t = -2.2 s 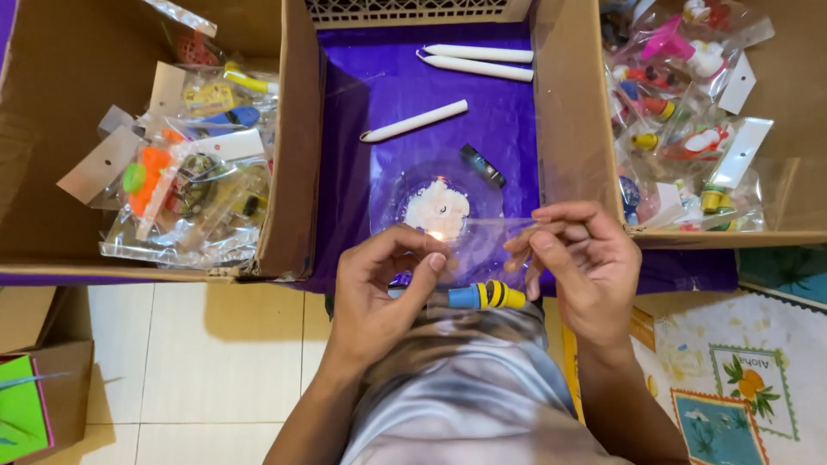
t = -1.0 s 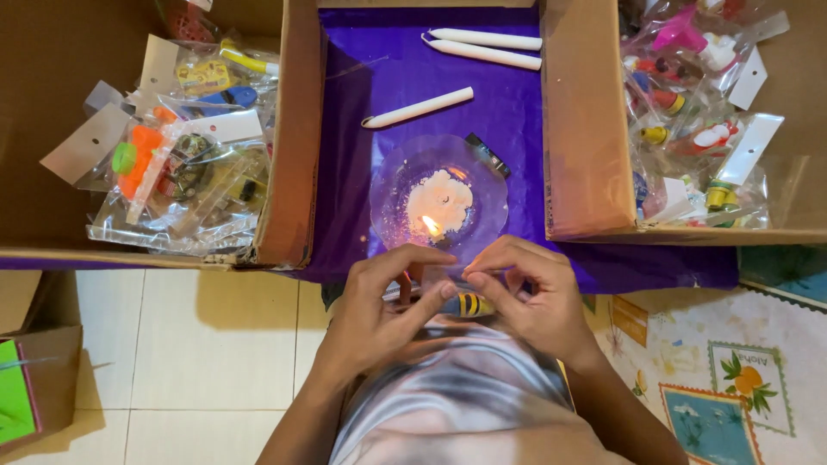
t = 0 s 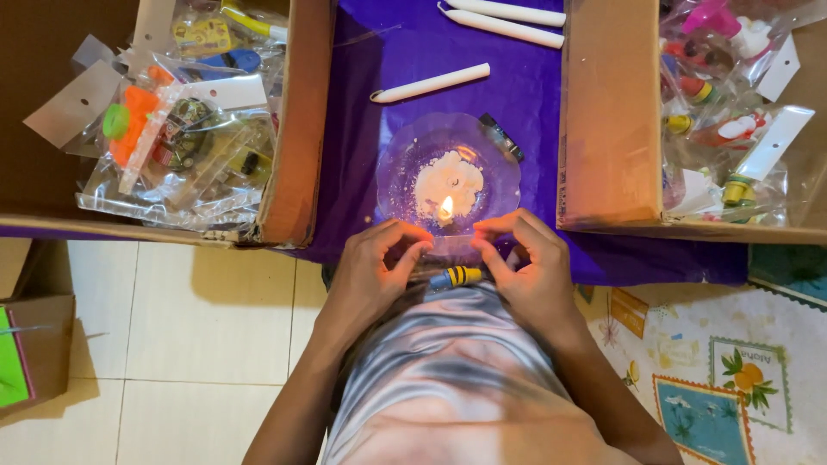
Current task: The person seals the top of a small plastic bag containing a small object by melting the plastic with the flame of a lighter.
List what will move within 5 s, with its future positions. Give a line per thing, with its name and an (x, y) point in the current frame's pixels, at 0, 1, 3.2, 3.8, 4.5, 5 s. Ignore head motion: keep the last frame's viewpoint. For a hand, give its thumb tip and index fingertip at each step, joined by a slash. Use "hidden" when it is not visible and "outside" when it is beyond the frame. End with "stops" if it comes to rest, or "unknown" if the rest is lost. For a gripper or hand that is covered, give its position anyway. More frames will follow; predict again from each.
small clear plastic bag with blue and yellow toy: (454, 264) (445, 258) (417, 266) (439, 249) (443, 254) (444, 257)
left hand: (427, 243)/(433, 239) (420, 242)/(411, 227) (363, 216)/(367, 206) (395, 216)/(393, 202) (408, 223)/(408, 204) (413, 227)/(406, 229)
right hand: (473, 240)/(473, 229) (467, 236)/(467, 218) (679, 414)/(723, 442) (511, 237)/(525, 217) (495, 239)/(511, 213) (468, 227)/(469, 213)

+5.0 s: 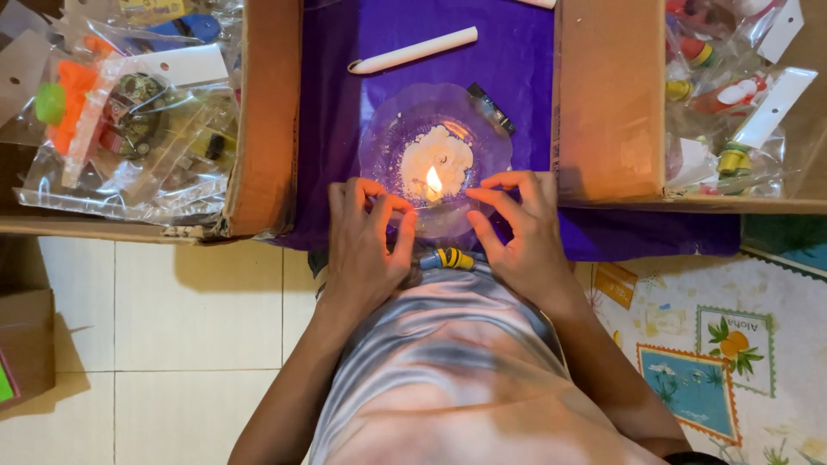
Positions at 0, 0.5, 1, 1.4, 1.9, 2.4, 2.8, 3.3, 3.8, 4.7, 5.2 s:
left hand: (410, 213)/(402, 215) (425, 231)/(422, 223) (413, 225)/(419, 225) (415, 228)/(418, 220) (421, 245)/(418, 225) (418, 232)/(415, 224) (417, 234)/(418, 224) (425, 236)/(421, 227) (425, 243)/(421, 234) (421, 228)/(415, 231) (417, 231)/(414, 231)
right hand: (468, 210)/(469, 195) (439, 238)/(444, 230) (456, 226)/(456, 223) (470, 226)/(470, 217) (465, 240)/(467, 219) (467, 230)/(473, 226) (465, 240)/(469, 220) (448, 235)/(450, 233) (435, 242)/(436, 236) (457, 241)/(456, 237) (474, 235)/(467, 233)

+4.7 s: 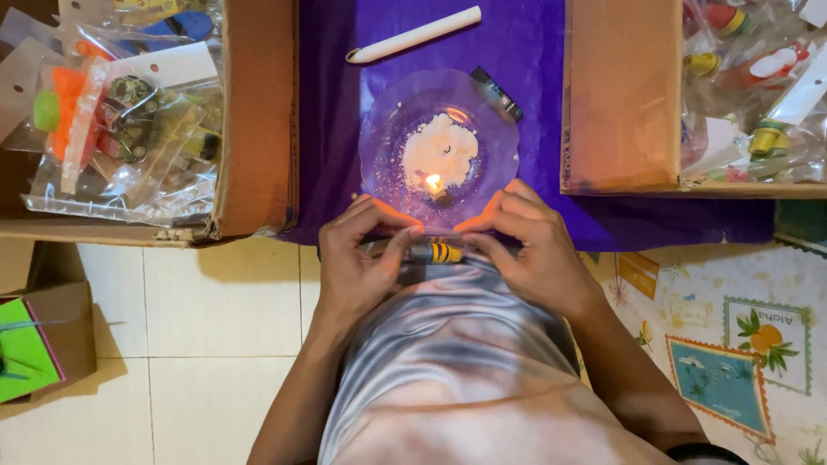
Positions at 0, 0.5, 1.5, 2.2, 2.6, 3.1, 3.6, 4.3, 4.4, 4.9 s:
left hand: (422, 225)/(416, 227) (420, 227)/(416, 227) (423, 241)/(418, 229) (420, 235)/(415, 220) (429, 245)/(424, 218) (430, 242)/(426, 242) (426, 235)/(422, 240) (418, 221)/(411, 222) stops
right hand: (460, 237)/(460, 233) (479, 230)/(471, 229) (472, 236)/(476, 220) (478, 232)/(481, 204) (448, 245)/(447, 224) (435, 244)/(437, 242) (446, 243)/(455, 242) (470, 235)/(475, 230) (472, 230)/(475, 223) (481, 223)/(489, 229)

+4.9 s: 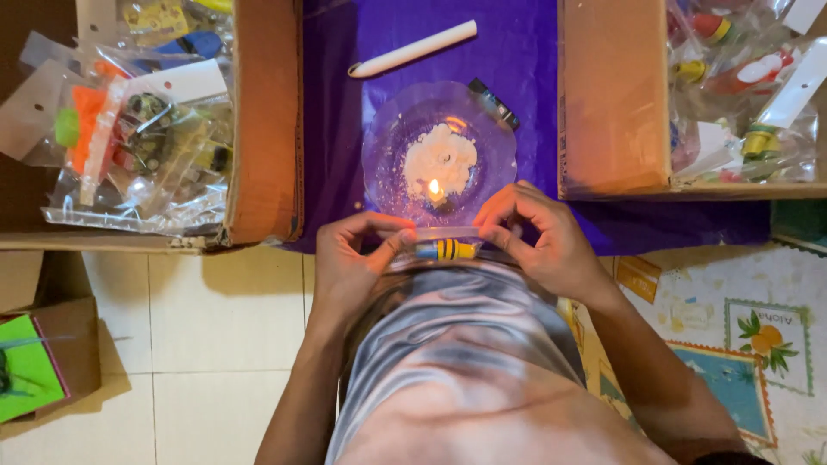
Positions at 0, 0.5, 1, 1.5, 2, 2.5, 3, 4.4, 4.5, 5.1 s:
left hand: (420, 233)/(412, 226) (418, 232)/(414, 223) (426, 227)/(422, 223) (438, 234)/(433, 227) (421, 208)/(415, 204) (417, 210)/(413, 207) (423, 217)/(423, 213) (450, 241)/(453, 231) (443, 239)/(447, 237) (442, 235)/(440, 239)
right hand: (478, 229)/(485, 234) (482, 227)/(481, 229) (496, 228)/(493, 228) (499, 216)/(497, 215) (486, 216)/(487, 218) (482, 215)/(482, 217) (492, 216)/(493, 214) (453, 238)/(457, 232) (453, 238)/(458, 234) (460, 239)/(468, 237)

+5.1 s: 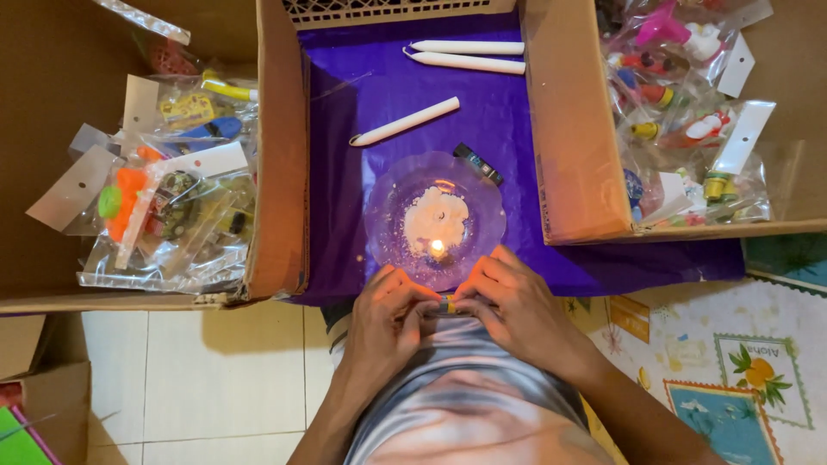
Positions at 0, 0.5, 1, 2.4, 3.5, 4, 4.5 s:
small clear plastic bag with blue and yellow toy: (447, 305) (451, 300) (443, 304) (444, 291) (453, 276) (420, 281) (454, 278)
left hand: (438, 300)/(436, 304) (432, 291)/(433, 293) (421, 297)/(422, 293) (404, 277)/(398, 256) (416, 262)/(398, 258) (384, 266)/(364, 274) (417, 260)/(397, 263)
right hand: (454, 304)/(462, 301) (468, 293)/(476, 290) (472, 292)/(481, 291) (474, 265)/(474, 265) (487, 256)/(489, 256) (453, 260)/(457, 259) (488, 257)/(491, 259)

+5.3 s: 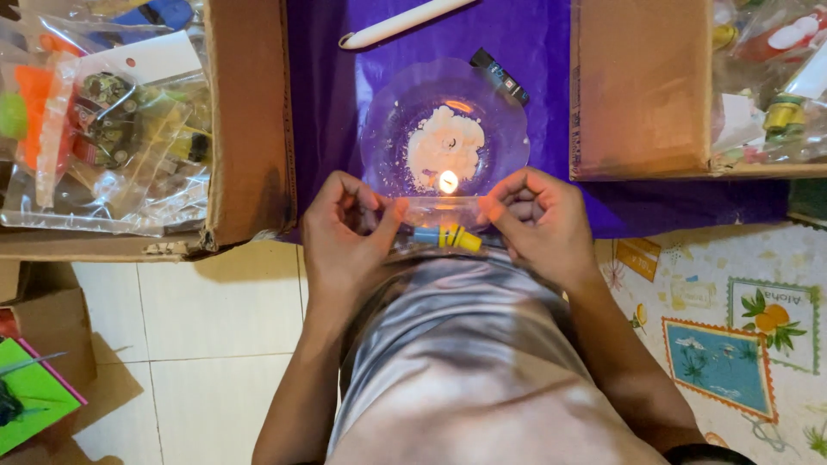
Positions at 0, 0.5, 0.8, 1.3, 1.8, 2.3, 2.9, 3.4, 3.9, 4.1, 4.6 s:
small clear plastic bag with blue and yellow toy: (443, 229) (455, 228) (456, 239) (453, 241) (454, 244) (456, 242) (463, 234) (476, 226) (467, 224) (456, 225) (447, 227)
left hand: (401, 205)/(375, 211) (413, 205)/(398, 195) (423, 213)/(427, 208) (434, 224)/(439, 224) (447, 234)/(449, 225) (438, 229)/(437, 223) (425, 211)/(417, 188) (431, 204)/(397, 180) (419, 206)/(381, 185) (405, 207)/(370, 192) (400, 217)/(391, 206)
right hand: (485, 204)/(489, 203) (497, 206)/(500, 202) (500, 223)/(505, 207) (460, 233)/(461, 228) (458, 231)/(462, 231) (477, 227)/(480, 223) (507, 206)/(510, 210) (524, 197)/(522, 201) (514, 195)/(513, 203) (506, 197)/(503, 207) (495, 196)/(494, 208)

